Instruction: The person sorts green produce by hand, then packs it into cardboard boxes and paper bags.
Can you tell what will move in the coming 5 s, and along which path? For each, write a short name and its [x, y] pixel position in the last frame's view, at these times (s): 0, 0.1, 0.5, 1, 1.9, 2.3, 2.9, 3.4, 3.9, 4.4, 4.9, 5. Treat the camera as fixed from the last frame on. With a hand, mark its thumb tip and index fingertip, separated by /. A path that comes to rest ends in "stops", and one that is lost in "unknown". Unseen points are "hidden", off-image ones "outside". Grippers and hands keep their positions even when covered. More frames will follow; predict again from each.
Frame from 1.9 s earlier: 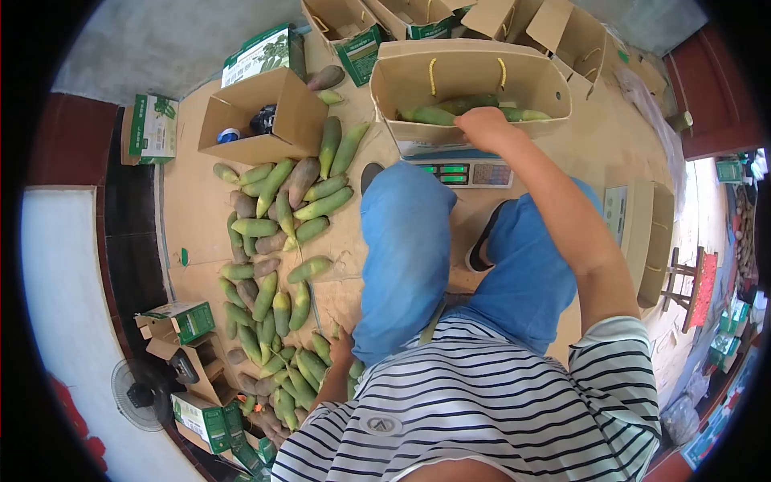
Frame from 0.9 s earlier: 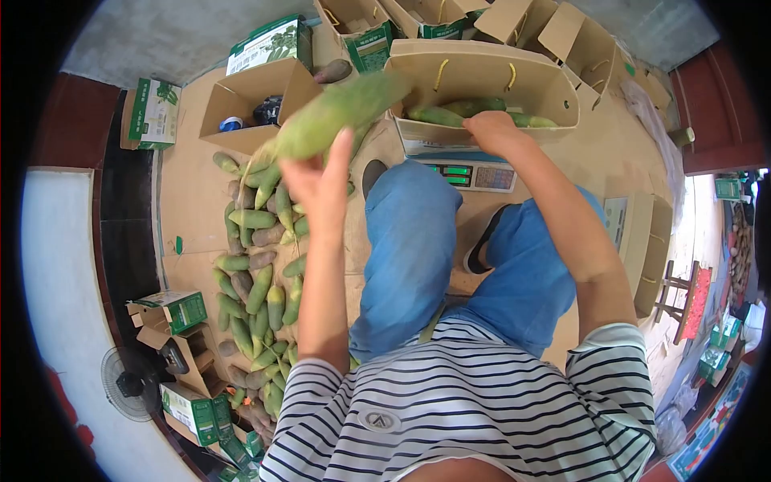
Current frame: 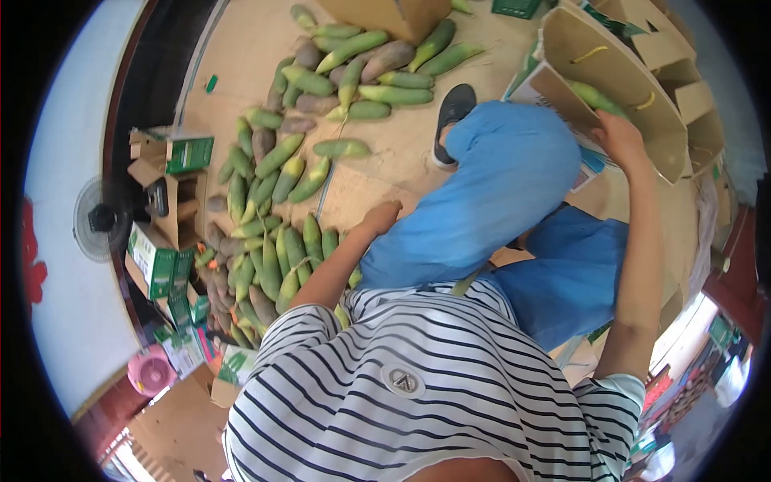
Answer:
green radish with pale tip: [341, 148] [341, 148] [341, 148] [338, 148] [599, 65] [619, 118] stops
thick green radish: hidden hidden hidden hidden hidden hidden [319, 290] [384, 125] [594, 91] [582, 87] [580, 84] [585, 93]
left hand: [402, 218]/[398, 208] [405, 218]/[397, 207] [370, 180]/[366, 174] [361, 162]/[361, 155] [558, 46]/[564, 20] [377, 220]/[365, 206] [325, 290]/[321, 280] [412, 140]/[390, 112] [614, 126]/[618, 87] [583, 131]/[573, 107] [560, 115]/[553, 94] [564, 118]/[560, 100]
right hand: [598, 133]/[599, 118] [597, 132]/[598, 118] [596, 130]/[597, 112] [592, 127]/[597, 111] [597, 132]/[601, 125] [600, 135]/[604, 132] [598, 133]/[604, 131] [601, 135]/[601, 130] [601, 138]/[600, 132] [637, 118]/[644, 121] [631, 137]/[637, 134] [640, 138]/[644, 130]

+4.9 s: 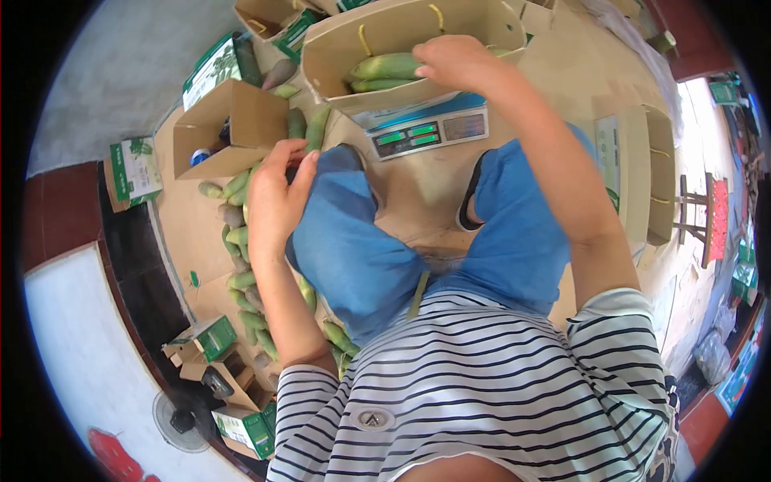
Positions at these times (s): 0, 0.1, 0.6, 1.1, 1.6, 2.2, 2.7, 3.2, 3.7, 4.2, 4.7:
green-printed cardboard box with yellow handles: [410, 58] [410, 53] [410, 53] [415, 44] [412, 48] [411, 48] [412, 61] [592, 168] [626, 278] [622, 268] [622, 268]
cardboard box with open flaps and yellow handles: [636, 172] [636, 172] [640, 171] [632, 137] [582, 8] [593, 35] [593, 35] [593, 35] [593, 35] [593, 35] [588, 20]
left hand: [311, 157]/[301, 148] [316, 156]/[307, 146] [322, 162]/[312, 147] [409, 106]/[406, 81] [402, 108]/[399, 83] [389, 100]/[397, 88] [420, 95]/[414, 88] [581, 176]/[580, 175] [537, 148]/[544, 132] [481, 93]/[479, 74] [454, 115]/[452, 94]
right hand: [420, 71]/[427, 61] [422, 65]/[424, 52] [653, 179]/[671, 169] [629, 170]/[634, 170] [570, 43]/[579, 34] outside [431, 21]/[432, 15] [629, 197]/[632, 192] [627, 308]/[625, 314] [631, 123]/[633, 111] [592, 72]/[591, 72]

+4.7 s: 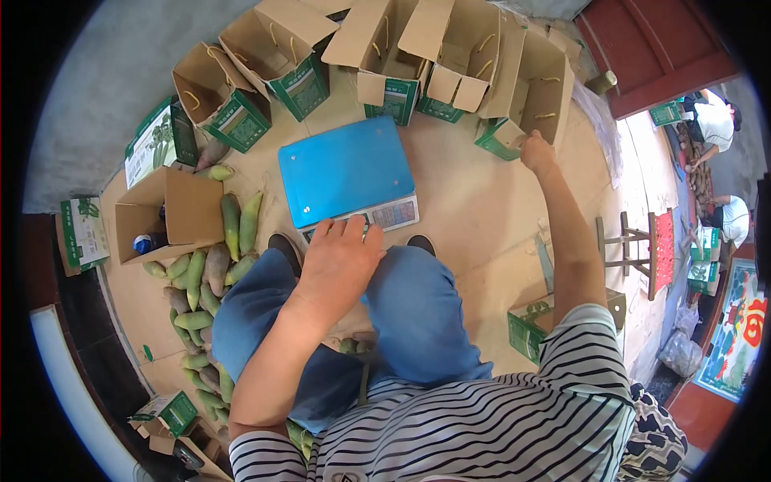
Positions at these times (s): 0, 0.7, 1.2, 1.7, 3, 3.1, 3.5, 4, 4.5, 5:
cardboard box with open flaps and yellow handles: [526, 90] [500, 198] [500, 196] [419, 159] [301, 178] [302, 165] [328, 159] stops
green radish: hidden hidden hidden hidden [249, 448] [249, 448] [249, 448] [249, 448] [264, 451] [177, 286]
left hand: [374, 258]/[370, 236] [380, 254]/[375, 240] [356, 254]/[344, 243] [370, 276]/[376, 250] [315, 264]/[303, 254] [267, 294]/[256, 284] [283, 414]/[275, 414] [308, 450]/[293, 453] [312, 442]/[301, 442] [160, 355]/[143, 339]
right hand: [527, 149]/[526, 148] [497, 243]/[491, 233] [521, 230]/[522, 222] [443, 226]/[446, 216] [297, 214]/[304, 197] [327, 210]/[329, 193] [345, 208]/[340, 184] [348, 203]/[344, 178] [344, 213]/[342, 197] [351, 209]/[353, 201]

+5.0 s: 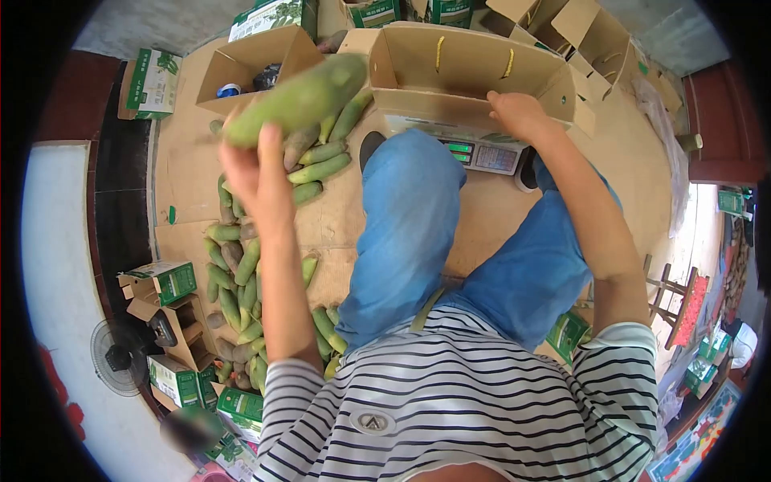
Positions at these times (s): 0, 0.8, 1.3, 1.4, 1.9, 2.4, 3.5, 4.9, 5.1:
green radish with yellowish tip: [323, 326] [323, 326] [323, 326] [323, 326] [321, 319] [334, 304] [412, 78] hidden hidden
long green radish with yellowish tip: hidden hidden hidden hidden hidden hidden [340, 225] [354, 226] [318, 184]
left hand: [267, 125]/[248, 108] [334, 333]/[324, 329] [335, 336]/[320, 342] [333, 335]/[317, 340] [340, 321]/[315, 314] [350, 315]/[336, 299] [366, 108]/[365, 87] [363, 239]/[356, 244] [335, 191]/[323, 182]
right hand: [498, 113]/[501, 109] [485, 114]/[481, 100] [486, 112]/[486, 92] [485, 112]/[485, 93] [491, 111]/[490, 94] [485, 112]/[483, 94] [489, 116]/[488, 105] stops

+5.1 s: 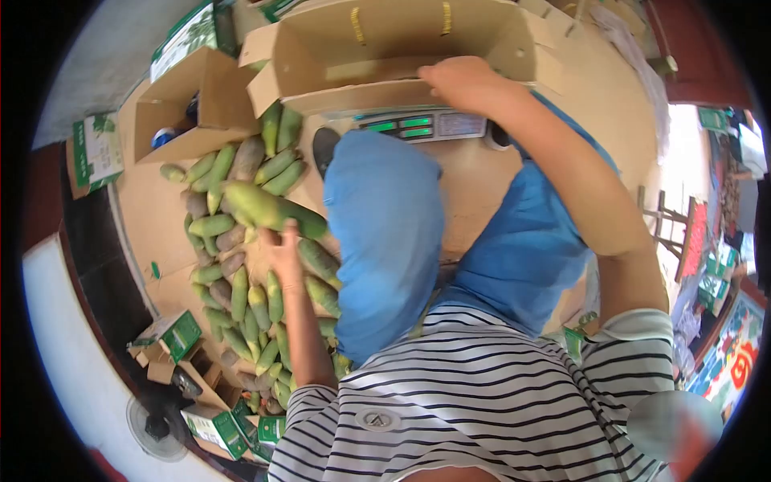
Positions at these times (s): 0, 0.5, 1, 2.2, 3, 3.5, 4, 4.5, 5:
green and white cardboard box with yellow handles: hidden [661, 243] [661, 243] [603, 153] [612, 143] [601, 57] [603, 51] [583, 37] [583, 37]
long green radish with yellowish tip: [275, 210] [377, 61] stops
plump green radish with root tail: [318, 260] [314, 257] [311, 256] [280, 57] [447, 46] stops
left hand: [290, 221]/[275, 213] [338, 80]/[327, 50] [327, 261]/[308, 260] [320, 85]/[273, 57] [719, 388]/[726, 304] [727, 344]/[727, 268] [731, 320]/[723, 254] [693, 289]/[692, 237] [289, 280]/[288, 281]
right hand: [434, 93]/[434, 83] [438, 96]/[432, 95] [545, 33]/[540, 16] [574, 147]/[589, 140] [624, 135]/[628, 135] [620, 94]/[620, 89] [591, 97]/[596, 91] [595, 83]/[601, 68] [555, 62]/[538, 35]

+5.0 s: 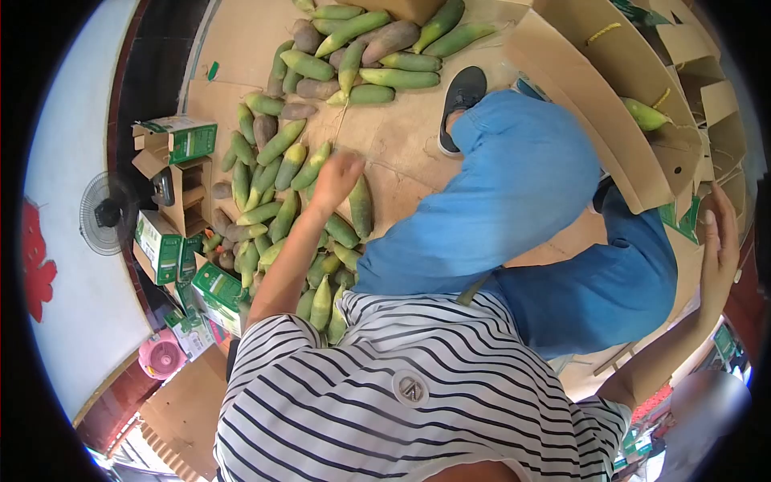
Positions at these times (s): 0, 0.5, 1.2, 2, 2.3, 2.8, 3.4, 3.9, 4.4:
green radish with dark end: [360, 205] [358, 199] [397, 160] [606, 80] stops
green radish: [340, 229] [340, 229] [340, 229] [340, 229] [340, 229] [330, 224] [379, 195] [653, 54] [591, 50]
left hand: [361, 166]/[357, 165] [358, 213]/[339, 205] [410, 168]/[392, 155] [530, 63]/[531, 38] [365, 220]/[355, 206] [358, 255]/[338, 249] [378, 192]/[380, 192] [610, 50]/[634, 21] [373, 226]/[365, 214]
right hand: [712, 215]/[715, 188] [641, 141]/[649, 110] [632, 145]/[639, 138] [636, 148]/[642, 145] [632, 146]/[639, 141] [627, 141]/[633, 122] [631, 144]/[636, 130] [631, 144]/[639, 140] [629, 140]/[632, 124]

